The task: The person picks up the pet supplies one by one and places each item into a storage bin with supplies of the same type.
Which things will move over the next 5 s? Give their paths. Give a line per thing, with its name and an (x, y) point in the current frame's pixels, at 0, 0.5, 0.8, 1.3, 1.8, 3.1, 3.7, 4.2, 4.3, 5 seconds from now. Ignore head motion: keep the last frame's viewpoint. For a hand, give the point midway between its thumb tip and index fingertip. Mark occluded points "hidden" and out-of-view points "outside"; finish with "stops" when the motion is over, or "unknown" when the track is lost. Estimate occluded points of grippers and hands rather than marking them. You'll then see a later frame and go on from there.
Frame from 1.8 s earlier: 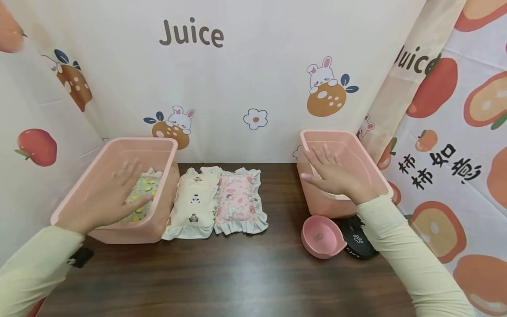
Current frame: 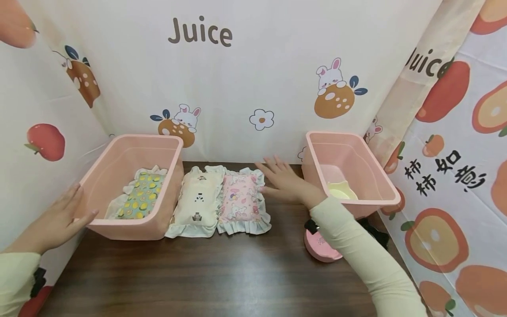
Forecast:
cream ruffled pillow: (199, 201) (199, 201) (199, 201) (199, 201) (198, 200) (200, 197) (202, 182) (185, 160) (178, 158) (149, 163)
right hand: (256, 177) (205, 191) (192, 202) (190, 212) (192, 212) (203, 199) (214, 180) (198, 158) (192, 157) (162, 159)

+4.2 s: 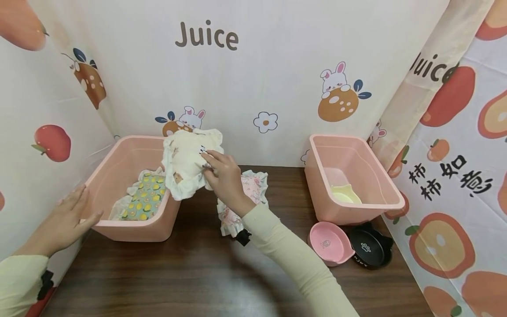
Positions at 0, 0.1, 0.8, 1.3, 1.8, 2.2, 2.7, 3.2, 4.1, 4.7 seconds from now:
cream ruffled pillow: (191, 162) (185, 160) (156, 165) (149, 168) (145, 170) (144, 172) (138, 182) (138, 189) (143, 191) (142, 192)
right hand: (203, 160) (197, 159) (168, 161) (163, 166) (156, 171) (155, 173) (149, 176) (144, 186) (138, 212) (127, 206)

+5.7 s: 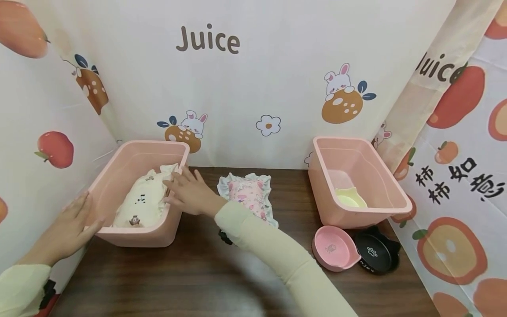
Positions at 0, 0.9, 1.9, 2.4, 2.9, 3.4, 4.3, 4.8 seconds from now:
pink patterned ruffled pillow: (248, 202) (248, 202) (248, 202) (248, 202) (247, 206) (247, 205) (250, 199) (236, 186)

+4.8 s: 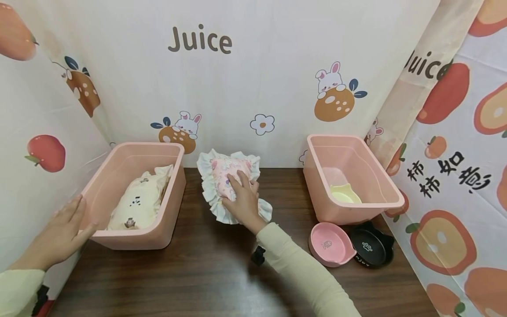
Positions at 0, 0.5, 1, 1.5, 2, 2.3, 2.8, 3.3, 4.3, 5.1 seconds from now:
pink patterned ruffled pillow: (231, 185) (212, 172) (188, 167) (162, 169) (153, 175) (150, 180) (151, 188) (148, 194) (141, 190) (139, 190)
right hand: (224, 187) (205, 176) (180, 173) (151, 173) (138, 179) (137, 183) (129, 193) (139, 208) (133, 197) (137, 216)

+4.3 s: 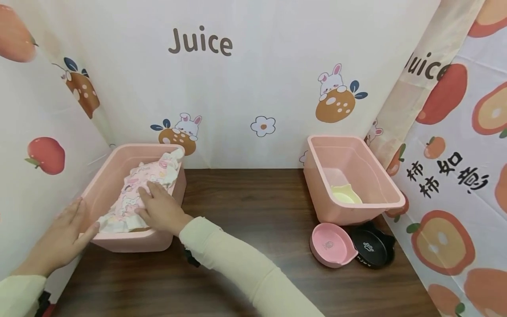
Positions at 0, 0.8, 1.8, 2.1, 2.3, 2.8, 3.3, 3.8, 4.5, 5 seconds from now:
left hand: (88, 212) (86, 213) (86, 214) (85, 214) (85, 215) (85, 214) (85, 213) (98, 205) (192, 172) (270, 170)
right hand: (135, 199) (139, 219) (123, 227) (123, 226) (124, 226) (131, 221) (165, 194) (245, 175) (350, 227) (364, 266)

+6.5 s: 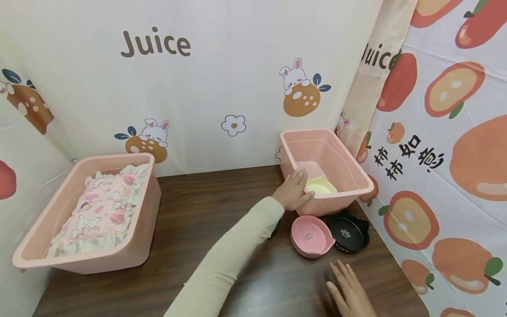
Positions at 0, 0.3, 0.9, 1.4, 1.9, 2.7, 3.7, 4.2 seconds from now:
pink cat-ear pet bowl: (311, 236) (311, 236) (311, 236) (312, 235) (312, 235) (325, 241) (346, 192) (342, 170)
right hand: (330, 275) (322, 268) (304, 256) (302, 254) (305, 256) (326, 266) (345, 215) (339, 188)

